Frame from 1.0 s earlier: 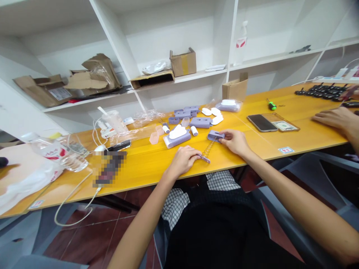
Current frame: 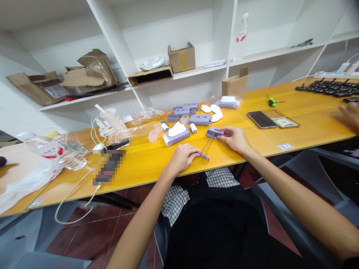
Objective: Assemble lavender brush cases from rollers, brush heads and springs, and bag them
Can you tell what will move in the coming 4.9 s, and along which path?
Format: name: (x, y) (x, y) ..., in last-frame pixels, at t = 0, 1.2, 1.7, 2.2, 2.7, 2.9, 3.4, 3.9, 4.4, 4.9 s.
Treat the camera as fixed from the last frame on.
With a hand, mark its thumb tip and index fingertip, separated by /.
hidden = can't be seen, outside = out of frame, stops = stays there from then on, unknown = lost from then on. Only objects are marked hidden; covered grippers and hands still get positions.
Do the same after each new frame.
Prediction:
small lavender pusher plate: (204, 156) (203, 156) (201, 154) (202, 158) (203, 156) (201, 152) (195, 153) stops
left hand: (200, 154)/(203, 155) (198, 153)/(201, 153) (196, 152)/(199, 152) (197, 153)/(201, 154) (199, 154)/(202, 155) (197, 152)/(201, 154) (193, 147)/(196, 140) (203, 156)/(203, 150) stops

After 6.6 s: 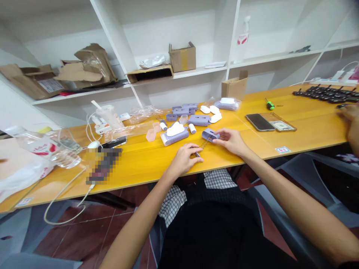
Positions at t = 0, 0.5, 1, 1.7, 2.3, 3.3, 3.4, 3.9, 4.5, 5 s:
small lavender pusher plate: (197, 155) (197, 154) (198, 153) hidden hidden (194, 151) (192, 150) (193, 149) (207, 155) (203, 153)
left hand: (203, 160)/(204, 151) (203, 159)/(205, 146) (203, 157)/(206, 147) (202, 155)/(203, 152) (202, 155)/(203, 154) (199, 154)/(200, 146) (198, 154)/(196, 142) (198, 153)/(196, 143) (200, 152)/(198, 149) (190, 151)/(188, 143)
right hand: (212, 141)/(213, 135) (213, 139)/(214, 135) (214, 141)/(212, 136) (212, 142)/(211, 137) (210, 145)/(211, 140) (211, 141)/(214, 137) (212, 140)/(214, 137) (212, 140)/(214, 136) (216, 138)/(215, 134) (219, 142)/(220, 134)

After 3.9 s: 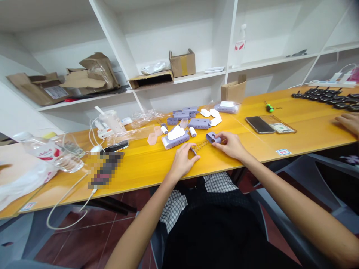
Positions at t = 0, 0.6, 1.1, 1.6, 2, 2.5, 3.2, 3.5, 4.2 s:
small lavender pusher plate: (194, 152) (208, 158) (204, 156) (204, 156) (204, 156) (204, 154) (194, 148) (193, 145) (191, 147)
metal spring: (201, 146) (208, 148) (206, 146) (206, 146) (206, 146) (210, 146) (203, 142) (204, 140) (200, 142)
lavender brush case with white lid: (176, 137) (176, 137) (176, 137) (176, 137) (176, 137) (171, 139) (178, 152) (180, 150) (176, 147)
left hand: (199, 157)/(197, 146) (200, 155)/(199, 152) (191, 155)/(188, 146) (191, 154)/(188, 146) (178, 148)/(176, 136) (175, 147)/(167, 136) (173, 163)/(173, 146) (175, 160)/(175, 144) (172, 158)/(169, 142)
right hand: (212, 143)/(214, 139) (216, 140)/(215, 137) (219, 145)/(221, 137) (218, 142)/(219, 134) (218, 144)/(210, 133) (217, 140)/(217, 133) (217, 142)/(216, 132) (216, 143)/(215, 134) (215, 144)/(216, 136)

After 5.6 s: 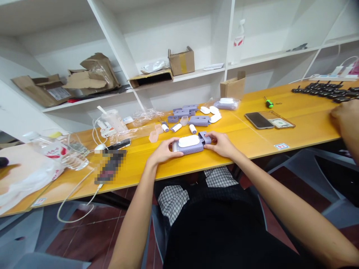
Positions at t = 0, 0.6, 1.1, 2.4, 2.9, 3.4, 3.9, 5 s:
lavender end cap: (205, 138) (205, 138) (208, 137) (211, 138) (212, 137) (210, 138) (211, 136) (214, 137)
lavender brush case with white lid: (188, 144) (187, 142) (189, 144) (190, 143) (190, 143) (190, 143) (192, 142) (195, 142)
left hand: (183, 154)/(182, 141) (183, 152)/(180, 138) (185, 155)/(184, 137) (185, 154)/(186, 137) (185, 154)/(186, 137) (185, 154)/(187, 137) (185, 153)/(188, 136) (187, 152)/(191, 136)
right hand: (203, 146)/(204, 138) (203, 146)/(205, 138) (206, 138)/(211, 131) (206, 141)/(207, 130) (207, 138)/(209, 129) (206, 141)/(207, 130) (205, 140)/(208, 129) (208, 138)/(211, 129)

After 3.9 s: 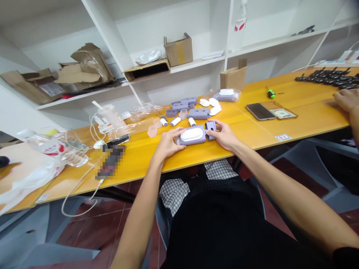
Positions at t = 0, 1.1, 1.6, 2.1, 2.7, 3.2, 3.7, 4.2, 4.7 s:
left hand: (185, 147)/(187, 130) (187, 146)/(190, 130) (188, 147)/(191, 130) (190, 148)/(190, 131) (189, 148)/(187, 131) (184, 147)/(177, 130) (177, 141)/(178, 134) (177, 141)/(177, 134) (181, 142)/(178, 136)
right hand: (205, 133)/(207, 122) (208, 131)/(211, 122) (206, 131)/(208, 124) (204, 136)/(204, 121) (209, 142)/(207, 125) (219, 136)/(212, 121) (214, 133)/(214, 126) stops

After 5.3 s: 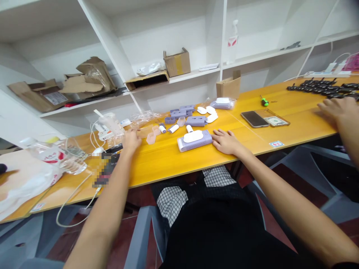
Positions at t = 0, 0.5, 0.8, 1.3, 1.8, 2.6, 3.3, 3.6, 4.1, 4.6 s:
lavender end cap: (208, 137) (208, 137) (209, 141) (223, 133) (214, 143) (214, 145) (199, 140) (197, 138) (196, 145) (194, 151)
lavender brush case with white lid: (193, 140) (193, 140) (193, 142) (206, 132) (197, 144) (198, 149) (185, 147) (185, 145) (163, 158) (180, 156)
clear plastic bag: (140, 134) (144, 149) (148, 163) (158, 164) (158, 164) (163, 164) (161, 162) (162, 162) (159, 164) (176, 161)
right hand: (213, 141)/(209, 136) (213, 145)/(206, 130) (204, 150)/(202, 135) (216, 144)/(210, 128) (211, 154)/(201, 137) (212, 157)/(200, 141) (194, 152)/(195, 134) (198, 146)/(200, 136) (189, 154)/(191, 146) (197, 148)/(202, 142)

